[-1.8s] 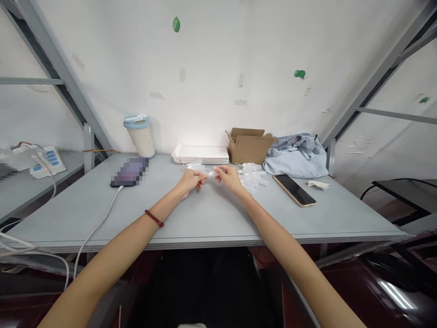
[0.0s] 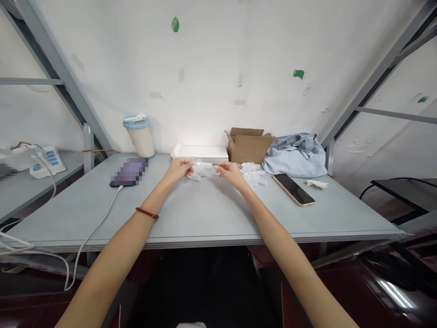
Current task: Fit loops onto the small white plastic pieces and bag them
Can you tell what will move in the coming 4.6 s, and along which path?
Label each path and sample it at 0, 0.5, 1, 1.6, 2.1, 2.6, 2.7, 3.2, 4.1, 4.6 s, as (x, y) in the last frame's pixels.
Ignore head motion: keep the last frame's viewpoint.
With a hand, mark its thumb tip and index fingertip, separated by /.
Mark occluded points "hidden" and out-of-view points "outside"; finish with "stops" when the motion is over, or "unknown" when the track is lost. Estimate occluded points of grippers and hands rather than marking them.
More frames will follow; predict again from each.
small white plastic piece with clear wrap: hidden hidden hidden (233, 171) (218, 170) stops
left hand: (196, 163)/(193, 167) (190, 163)/(188, 165) (191, 166)/(190, 168) (185, 167)/(185, 166) (210, 171)/(209, 176) (214, 173)/(210, 177) stops
right hand: (216, 166)/(216, 168) (239, 171)/(239, 170) (239, 178)/(240, 177) (235, 168)/(235, 168) (224, 162)/(224, 164) (223, 160)/(223, 165) (222, 160)/(222, 166) (222, 160)/(221, 166) stops

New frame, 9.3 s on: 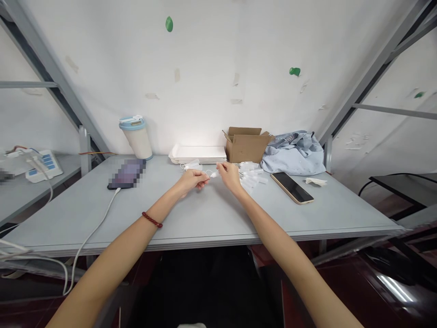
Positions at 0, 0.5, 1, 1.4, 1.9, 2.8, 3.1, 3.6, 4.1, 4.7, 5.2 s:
small white plastic piece with clear wrap: (213, 174) (194, 164) hidden hidden hidden hidden hidden hidden hidden hidden hidden
small white plastic piece with clear wrap: hidden hidden (242, 186) (233, 186) (218, 180) (211, 180) stops
left hand: (213, 178)/(209, 181) (185, 165)/(186, 167) (185, 167)/(187, 164) (194, 168)/(196, 170) (210, 171)/(207, 176) (211, 174)/(207, 178) (211, 174)/(207, 179) (210, 174)/(206, 179) (210, 176)/(207, 180) stops
right hand: (217, 162)/(217, 172) (235, 172)/(238, 175) (240, 183)/(245, 183) (236, 190)/(236, 188) (219, 183)/(220, 181) (213, 185)/(215, 183) (213, 184)/(214, 183) (213, 184)/(215, 183) (213, 185)/(216, 184) (209, 185)/(214, 184) (208, 184)/(213, 183)

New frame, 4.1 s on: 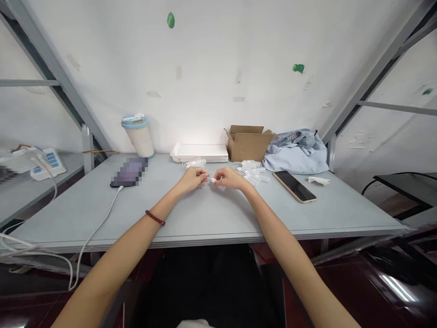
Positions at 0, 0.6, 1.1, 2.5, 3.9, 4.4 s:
small white plastic piece with clear wrap: (212, 179) (211, 179) (210, 179) (210, 176) (211, 174) (197, 169)
left hand: (212, 175)/(209, 178) (210, 175)/(207, 178) (210, 176)/(208, 179) (212, 172)/(209, 176) (208, 176)/(205, 181) (193, 167)/(190, 172)
right hand: (215, 184)/(218, 183) (211, 183)/(216, 182) (210, 183)/(215, 182) (210, 181)/(214, 178) (215, 176)/(220, 176) (240, 178)/(243, 178)

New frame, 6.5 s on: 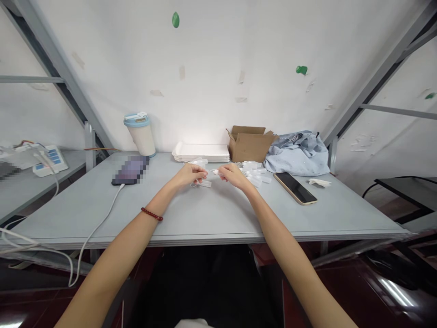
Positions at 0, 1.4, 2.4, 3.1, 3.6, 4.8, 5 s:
left hand: (209, 175)/(207, 176) (212, 175)/(209, 177) (214, 179)/(211, 181) (215, 180)/(212, 184) (215, 177)/(212, 181) (214, 178)/(211, 183) (210, 176)/(206, 181)
right hand: (220, 170)/(224, 178) (220, 171)/(225, 179) (220, 173)/(225, 179) (220, 171)/(222, 178) (219, 170)/(223, 177) (218, 166)/(220, 179) (224, 159)/(224, 173)

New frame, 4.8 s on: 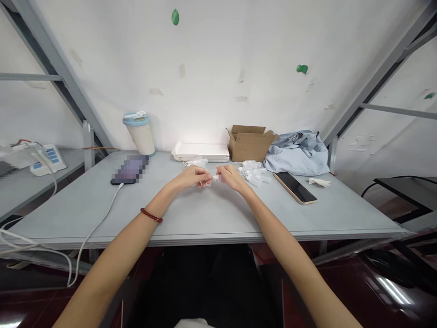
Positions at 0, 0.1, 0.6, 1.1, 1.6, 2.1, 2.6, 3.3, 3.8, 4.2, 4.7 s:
small white plastic piece with clear wrap: (215, 177) (216, 173) (196, 174) hidden hidden hidden hidden hidden hidden hidden hidden
small white plastic piece with clear wrap: hidden hidden hidden hidden (224, 180) (216, 176) (215, 173) stops
left hand: (213, 178)/(211, 183) (209, 175)/(206, 180) (194, 175)/(190, 180) (191, 167)/(190, 173) (210, 168)/(209, 173) (210, 171)/(206, 176) (211, 175)/(205, 180) (212, 174)/(208, 176) stops
right hand: (218, 165)/(220, 178) (223, 158)/(224, 173) (246, 177)/(249, 171) (242, 182)/(242, 178) (220, 172)/(219, 177) (217, 173)/(219, 180) (218, 167)/(219, 170) (217, 166)/(219, 172) stops

